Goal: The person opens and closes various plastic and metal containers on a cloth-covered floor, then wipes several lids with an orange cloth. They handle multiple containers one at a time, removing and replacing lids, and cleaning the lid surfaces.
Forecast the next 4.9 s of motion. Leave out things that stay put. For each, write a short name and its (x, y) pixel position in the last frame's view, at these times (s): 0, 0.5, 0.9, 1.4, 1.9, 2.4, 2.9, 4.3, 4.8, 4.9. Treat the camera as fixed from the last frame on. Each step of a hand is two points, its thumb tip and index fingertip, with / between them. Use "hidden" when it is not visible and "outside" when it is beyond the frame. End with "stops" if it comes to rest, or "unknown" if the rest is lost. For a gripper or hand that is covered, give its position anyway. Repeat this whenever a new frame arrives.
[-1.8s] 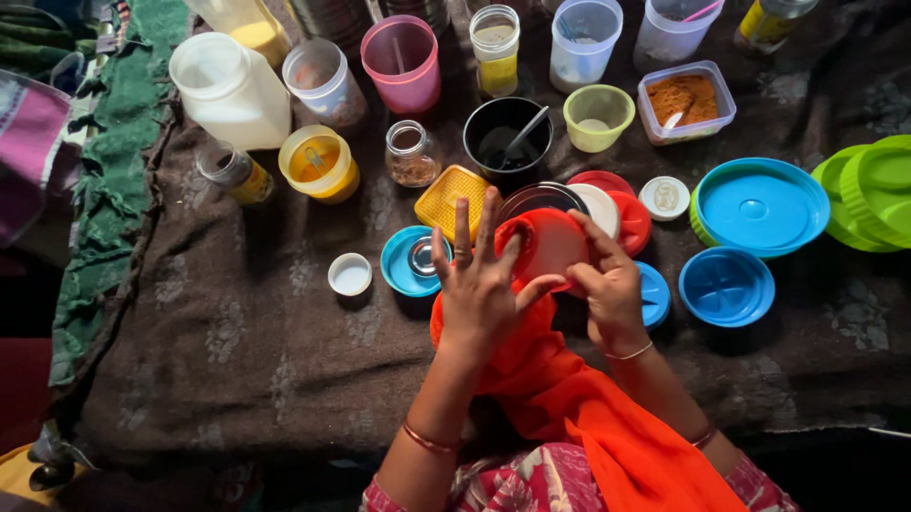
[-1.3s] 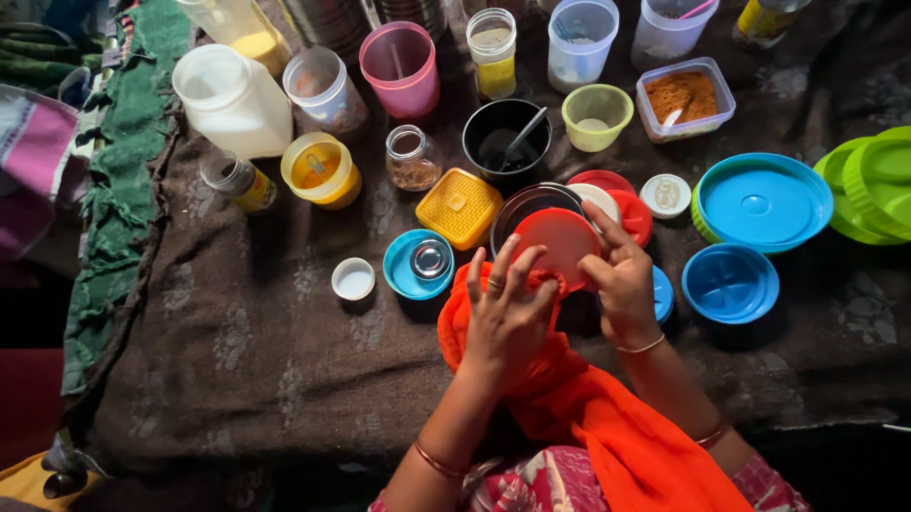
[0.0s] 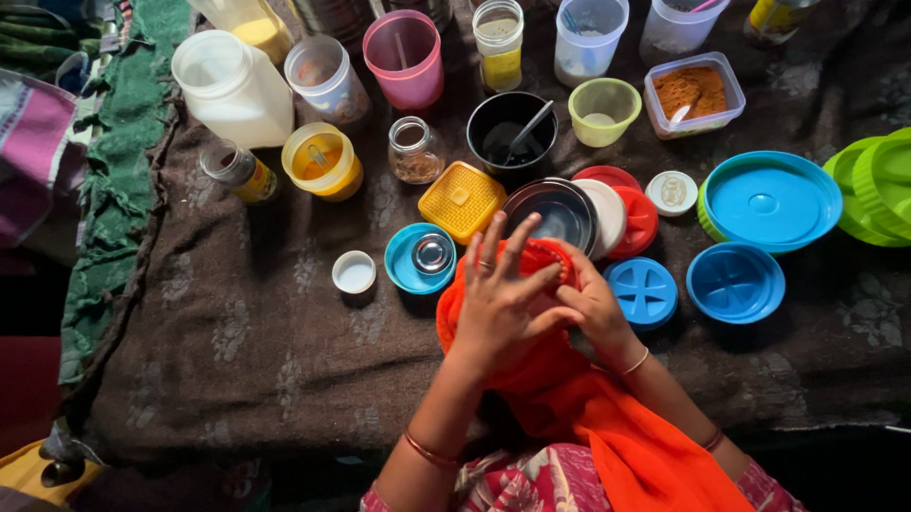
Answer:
red round plastic lid: (542, 273) (542, 269) (550, 270) (546, 275) (555, 258) (570, 269) (579, 254) (610, 250) (608, 272) (613, 266)
left hand: (581, 319)/(561, 267) (578, 307)/(554, 260) (570, 299)/(537, 243) (501, 257)/(501, 234) (515, 234)/(511, 233) (535, 252)/(534, 239) (551, 268)/(560, 277) (519, 269)/(515, 252) (581, 298)/(593, 272) (597, 306)/(600, 274)
right hand: (556, 290)/(543, 240) (560, 290)/(547, 238) (562, 280)/(556, 230) (562, 285)/(558, 232) (572, 278)/(582, 219) (568, 276)/(576, 226) (587, 257)/(594, 241) (588, 268)/(580, 222) (665, 242)/(585, 212) (668, 232)/(594, 205)

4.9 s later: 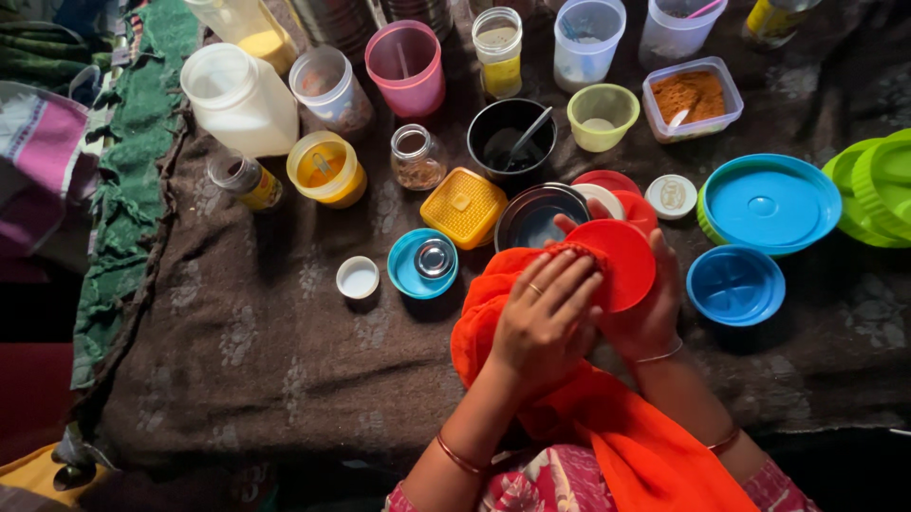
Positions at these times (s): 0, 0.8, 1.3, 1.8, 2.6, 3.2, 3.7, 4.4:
red round plastic lid: (609, 266) (601, 266) (608, 267) (621, 256) (604, 263) (591, 272) (581, 274) (567, 272)
orange cloth: (561, 377) (573, 386) (574, 381) (578, 385) (571, 377) (568, 383) (560, 385) (561, 381)
left hand: (593, 306)/(596, 274) (643, 348)/(599, 262) (627, 325)/(577, 232) (660, 366)/(628, 317) (616, 303)/(585, 247) (608, 319)/(599, 257) (595, 319)/(596, 251) (582, 305)/(551, 230)
right hand: (663, 232)/(591, 206) (651, 225)/(577, 210) (656, 219)/(589, 204) (680, 210)/(595, 202) (649, 226)/(587, 220) (659, 232)/(573, 228) (639, 246)/(570, 235) (586, 279)/(579, 251)

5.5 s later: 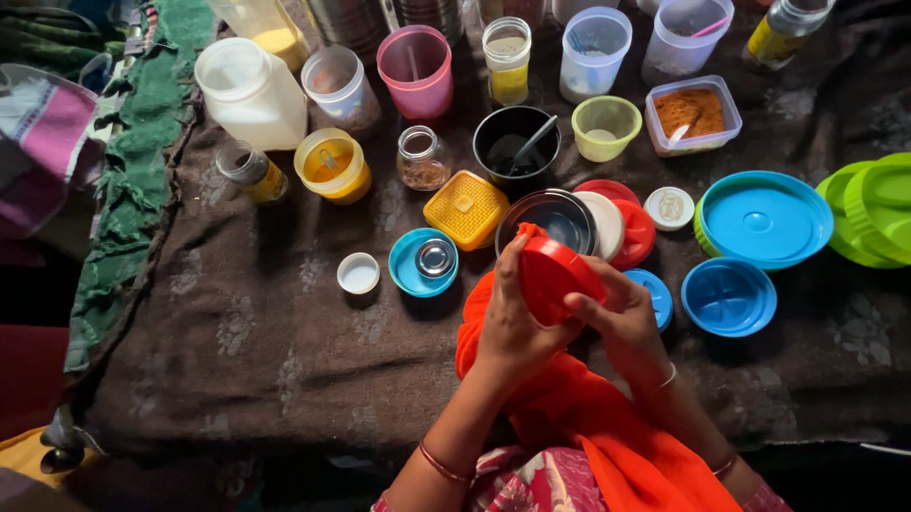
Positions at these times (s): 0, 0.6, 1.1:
left hand: (582, 321)/(521, 238) (571, 306)/(547, 248) (583, 314)/(528, 247)

